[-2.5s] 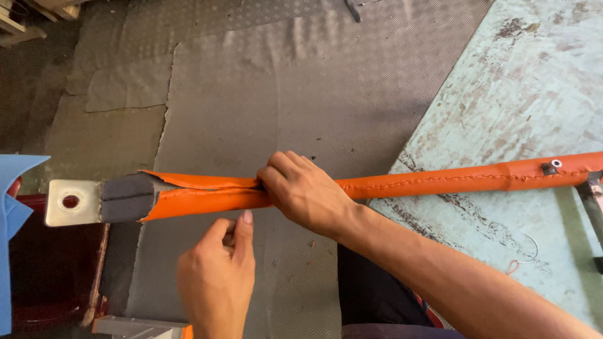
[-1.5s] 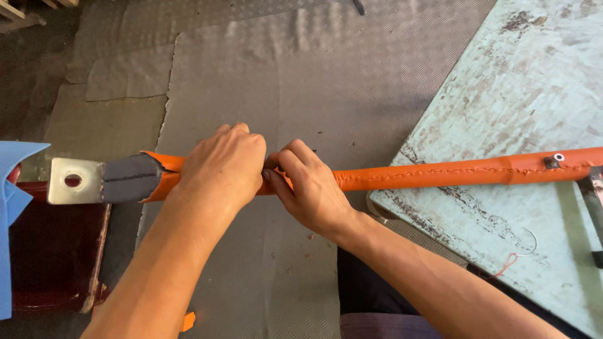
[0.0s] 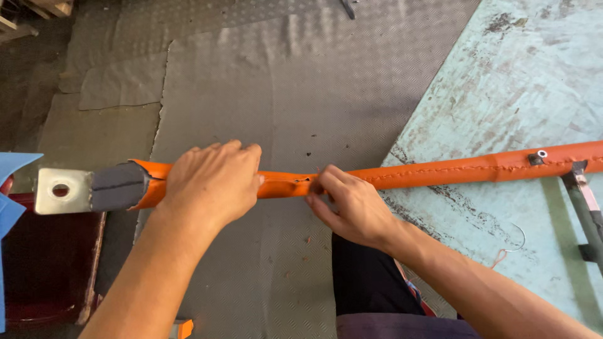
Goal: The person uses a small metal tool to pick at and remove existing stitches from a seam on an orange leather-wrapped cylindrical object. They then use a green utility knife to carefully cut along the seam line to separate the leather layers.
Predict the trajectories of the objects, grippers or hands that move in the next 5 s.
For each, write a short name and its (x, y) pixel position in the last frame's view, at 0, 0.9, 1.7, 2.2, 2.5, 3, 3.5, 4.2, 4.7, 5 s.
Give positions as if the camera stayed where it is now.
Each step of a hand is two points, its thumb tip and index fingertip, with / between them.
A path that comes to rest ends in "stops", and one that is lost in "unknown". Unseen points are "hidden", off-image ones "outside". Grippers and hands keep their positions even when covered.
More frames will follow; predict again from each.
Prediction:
orange leather-wrapped metal frame: (496, 167) (481, 164) (479, 170) (481, 180) (477, 183) (469, 184) (472, 181) (473, 193) (448, 198) (451, 198)
left hand: (258, 174)/(245, 173) (273, 200)/(245, 184) (290, 194)/(290, 198) (286, 193)/(293, 187) (300, 204)/(291, 195) (285, 196)/(287, 198) (283, 196)/(288, 191) (327, 198)/(319, 195) (443, 214)/(415, 187) (443, 214)/(415, 189)
right hand: (313, 198)/(319, 194) (314, 178)/(313, 173) (369, 166)/(368, 165) (575, 219)/(568, 219) outside outside outside outside outside (592, 250)/(595, 240)

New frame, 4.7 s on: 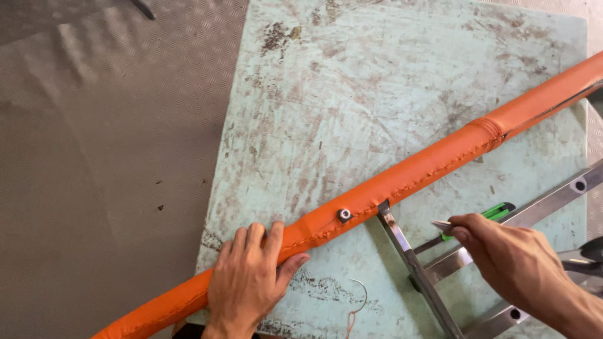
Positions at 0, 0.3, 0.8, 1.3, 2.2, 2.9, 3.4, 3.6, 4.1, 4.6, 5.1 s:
orange leather-wrapped metal frame: (311, 230) (315, 226) (321, 235) (336, 221) (347, 216) (346, 216) (343, 211) (348, 211) stops
black-handled scissors: (545, 256) (527, 261) (532, 256) (516, 253) (512, 234) (510, 240) (507, 248) (510, 252) (509, 253) (492, 261) (483, 262)
left hand: (307, 256)/(278, 223) (308, 254)/(280, 223) (316, 260)/(288, 226) (390, 208)/(375, 181) (384, 198)/(376, 180) (384, 199)/(377, 180) (392, 191)/(382, 169) (395, 191)/(387, 168) stops
right hand: (455, 236)/(453, 223) (438, 246)/(440, 232) (437, 227)/(443, 213) (426, 224)/(428, 214) (416, 203)/(416, 192) (419, 204)/(421, 200) (419, 207)/(427, 206) (418, 206)/(423, 205) (416, 204)/(420, 203) (412, 205)/(417, 202) (407, 208)/(415, 204)

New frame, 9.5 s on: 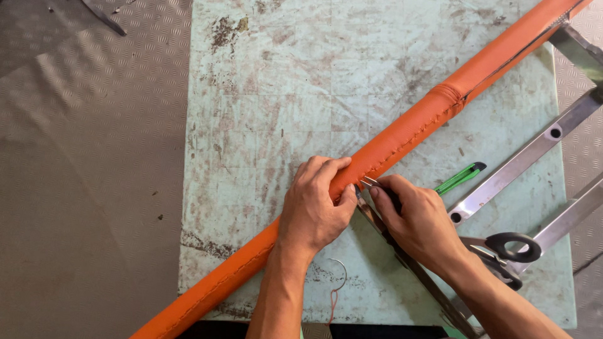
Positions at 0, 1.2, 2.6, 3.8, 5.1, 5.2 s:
black-handled scissors: (457, 238) (462, 239) (465, 232) (472, 228) (482, 220) (482, 220)
green utility knife: (449, 185) (449, 185) (449, 185) (449, 185) (449, 185) (446, 200)
right hand: (374, 193)/(378, 191) (374, 192)/(376, 187) (373, 188)/(371, 189) (375, 185)/(382, 187) (420, 219)/(415, 203) (422, 215)/(415, 199)

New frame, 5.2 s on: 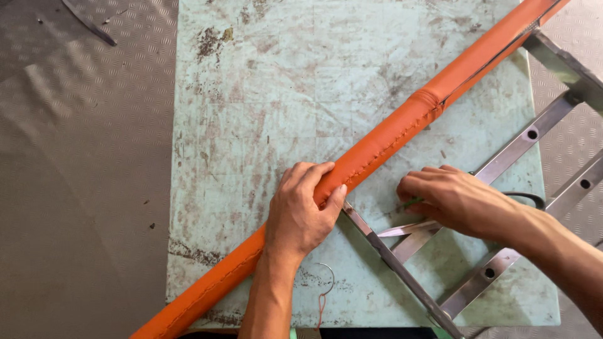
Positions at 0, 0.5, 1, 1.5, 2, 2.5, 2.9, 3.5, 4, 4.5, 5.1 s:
green utility knife: (429, 197) (422, 183) (417, 183) (417, 182) (419, 180) (424, 196) (417, 194) (421, 195) (414, 200) (411, 194) (406, 178)
left hand: (341, 188)/(329, 165) (340, 187)/(330, 163) (339, 187)/(330, 163) (340, 186)/(330, 162) (330, 187)/(331, 162) (327, 184)/(331, 163) (336, 184)/(330, 163) (336, 184)/(330, 164) (337, 189)/(332, 163) (340, 186)/(334, 172) (338, 182)/(329, 179)
right hand: (408, 214)/(401, 199) (382, 180)/(380, 175) (376, 180)/(372, 172) (374, 180)/(368, 174) (376, 178)/(364, 176) (379, 197)/(377, 201) (367, 187)/(360, 178) (372, 188)/(363, 178) (367, 190)/(362, 183) (369, 184)/(365, 175) (361, 173)/(357, 166)

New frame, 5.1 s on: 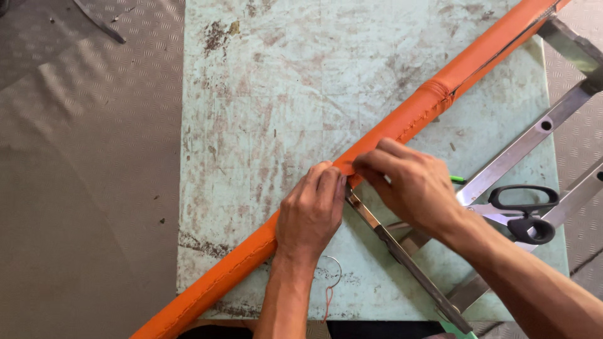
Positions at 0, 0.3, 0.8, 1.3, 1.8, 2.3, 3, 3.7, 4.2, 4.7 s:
green utility knife: (410, 172) (444, 155) (440, 163) (432, 129) (427, 132) (429, 138) (437, 137) (434, 132) (450, 127) (440, 126)
left hand: (342, 178)/(334, 174) (352, 183)/(338, 170) (349, 168)/(344, 171) (350, 165)/(344, 163) (354, 164)/(344, 161) (351, 161)/(342, 163) (363, 165)/(354, 159) (360, 160)/(350, 158) (361, 159)/(350, 157) (367, 153)/(357, 148)
right hand: (367, 169)/(362, 161) (397, 148)/(407, 135) (398, 166)/(389, 153) (396, 162)/(378, 156) (391, 161)/(374, 158) (393, 163)/(376, 157) (399, 156)/(390, 147) (399, 160)/(382, 152) (411, 151)/(396, 142) (401, 153)/(388, 145)

